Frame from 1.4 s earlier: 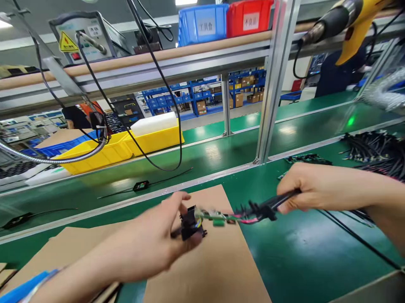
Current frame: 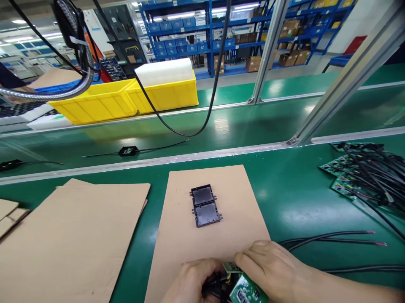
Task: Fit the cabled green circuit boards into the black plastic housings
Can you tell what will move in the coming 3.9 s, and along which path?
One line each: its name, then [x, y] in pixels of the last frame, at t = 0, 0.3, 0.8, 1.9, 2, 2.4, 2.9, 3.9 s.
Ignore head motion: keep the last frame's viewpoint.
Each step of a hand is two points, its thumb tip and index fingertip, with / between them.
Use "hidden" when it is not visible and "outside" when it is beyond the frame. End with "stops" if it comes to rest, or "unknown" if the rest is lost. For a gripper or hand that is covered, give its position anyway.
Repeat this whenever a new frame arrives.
green circuit board with black cables: [233, 269] [240, 276] [214, 239] [203, 217] [203, 225] [205, 227] [206, 225] [208, 227]
green circuit board with black cables: [246, 290] [242, 298] hidden [220, 250] stops
green circuit board with black cables: [247, 293] [246, 302] [231, 264] stops
green circuit board with black cables: [250, 295] outside [243, 296] stops
black plastic housing: [206, 215] [206, 215] [206, 215] [204, 219] [204, 224] [206, 226] stops
left hand: [205, 302]/[225, 280] [210, 296]/[217, 267] [209, 242]/[212, 237] [198, 228]/[199, 207] [199, 232]/[201, 211] [202, 235]/[203, 215] [190, 227]/[197, 229] [192, 226]/[195, 225]
right hand: [259, 279]/[241, 275] [251, 276]/[234, 258] [225, 236]/[226, 236] [209, 214]/[207, 215] [210, 219]/[209, 220] [213, 221]/[211, 223] [215, 220]/[214, 225] [213, 223]/[215, 225]

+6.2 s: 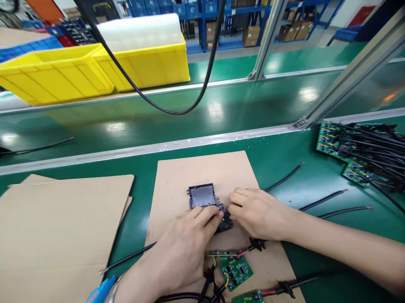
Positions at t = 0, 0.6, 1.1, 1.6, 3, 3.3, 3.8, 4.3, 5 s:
green circuit board with black cables: [223, 220] [218, 214] [212, 223] [182, 118] [149, 125] stops
green circuit board with black cables: [224, 253] [224, 253] [224, 253] [224, 253] [207, 220] [211, 222] [209, 232] stops
black plastic housing: [223, 221] [219, 216] [212, 224] [182, 119] [149, 125] stops
black plastic housing: [202, 196] [202, 196] [202, 196] [202, 196] [203, 221] [210, 225] [208, 233] stops
left hand: [203, 245]/[222, 218] [204, 244]/[225, 215] [180, 232]/[187, 224] [160, 133]/[162, 131] [208, 242]/[207, 203] [202, 238]/[209, 213] [209, 245]/[206, 221] [194, 240]/[202, 236] [196, 233]/[203, 236]
right hand: [234, 214]/[235, 217] [235, 211]/[235, 220] [234, 216]/[230, 217] [245, 116]/[236, 114] [217, 224]/[216, 222] [219, 220]/[220, 223] [214, 228]/[217, 226] [215, 229]/[220, 228] [211, 228]/[210, 224]

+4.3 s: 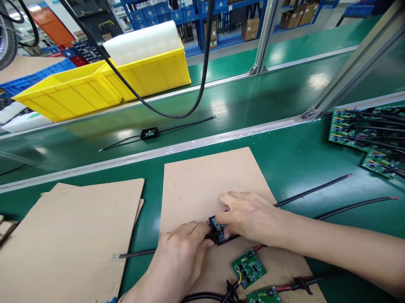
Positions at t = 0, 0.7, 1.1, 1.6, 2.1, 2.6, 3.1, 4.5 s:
green circuit board with black cables: [217, 230] [217, 232] [217, 231] [225, 230] [233, 223] [227, 230] [228, 230] [230, 227]
black plastic housing: [218, 231] [217, 233] [217, 232] [225, 231] [234, 225] [226, 231] [228, 231] [230, 227]
left hand: [203, 240]/[211, 236] [205, 232]/[211, 235] [202, 244]/[210, 228] [199, 232]/[209, 230] [223, 246]/[239, 232] [215, 255]/[232, 237] [215, 259]/[231, 240] [221, 258]/[235, 228]
right hand: [224, 229]/[228, 227] [219, 227]/[218, 224] [222, 227]/[225, 227] [212, 237]/[215, 213] [241, 242]/[234, 223] [260, 230]/[251, 218] [248, 229]/[252, 238] [247, 225]/[249, 231]

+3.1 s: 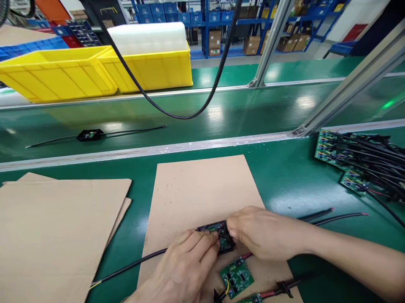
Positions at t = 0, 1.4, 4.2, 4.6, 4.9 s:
green circuit board with black cables: [219, 237] [222, 235] [138, 131] stops
black plastic housing: [219, 237] [222, 236] [138, 131] stops
black plastic housing: hidden hidden hidden outside [246, 203]
black plastic housing: hidden hidden hidden outside [196, 212]
left hand: [204, 267]/[222, 247] [211, 266]/[227, 236] unknown
right hand: [240, 236]/[243, 246] [239, 233]/[240, 238] unknown

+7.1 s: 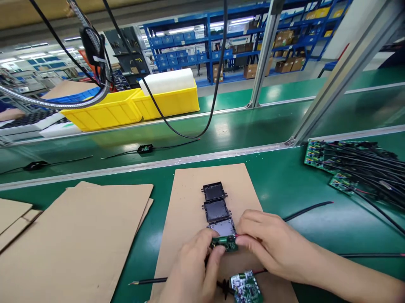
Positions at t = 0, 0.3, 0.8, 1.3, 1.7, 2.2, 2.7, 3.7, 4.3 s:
green circuit board with black cables: [223, 243] [215, 222] [217, 236] [221, 237] [221, 238] [218, 245] [216, 243] [216, 242] [221, 237]
black plastic housing: [223, 230] [223, 230] [212, 219] [216, 224] [218, 223] [218, 225] [226, 225] [225, 230] [219, 230]
left hand: [226, 252]/[226, 244] [218, 226]/[220, 227] [215, 242]/[213, 223] [215, 245]/[214, 224] [214, 246]/[213, 223] [206, 248]/[210, 224] [207, 231]/[209, 246] [205, 239]/[210, 236] [202, 235]/[212, 233]
right hand: [241, 235]/[242, 244] [228, 237]/[219, 230] [226, 237]/[222, 233] [229, 235]/[229, 235] [229, 234]/[224, 234] [225, 228]/[222, 234] [224, 226]/[219, 230] [215, 231]/[220, 228] [221, 229]/[222, 224]

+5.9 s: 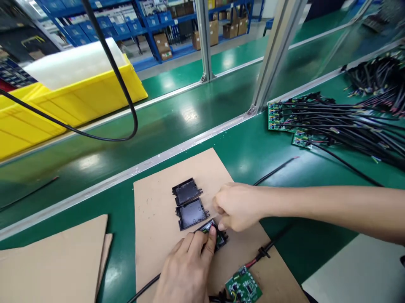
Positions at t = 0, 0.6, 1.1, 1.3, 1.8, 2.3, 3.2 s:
green circuit board with black cables: [213, 235] [211, 231] [205, 235] [206, 233] [210, 234] [205, 231] [205, 238]
black plastic housing: [214, 236] [211, 231] [206, 237] [208, 235] [210, 234] [205, 231] [206, 239]
left hand: [200, 264]/[215, 229] [201, 264]/[214, 234] [206, 274]/[219, 236] [205, 266]/[215, 232] [198, 255]/[208, 233] [206, 258]/[213, 237] [203, 264]/[213, 245]

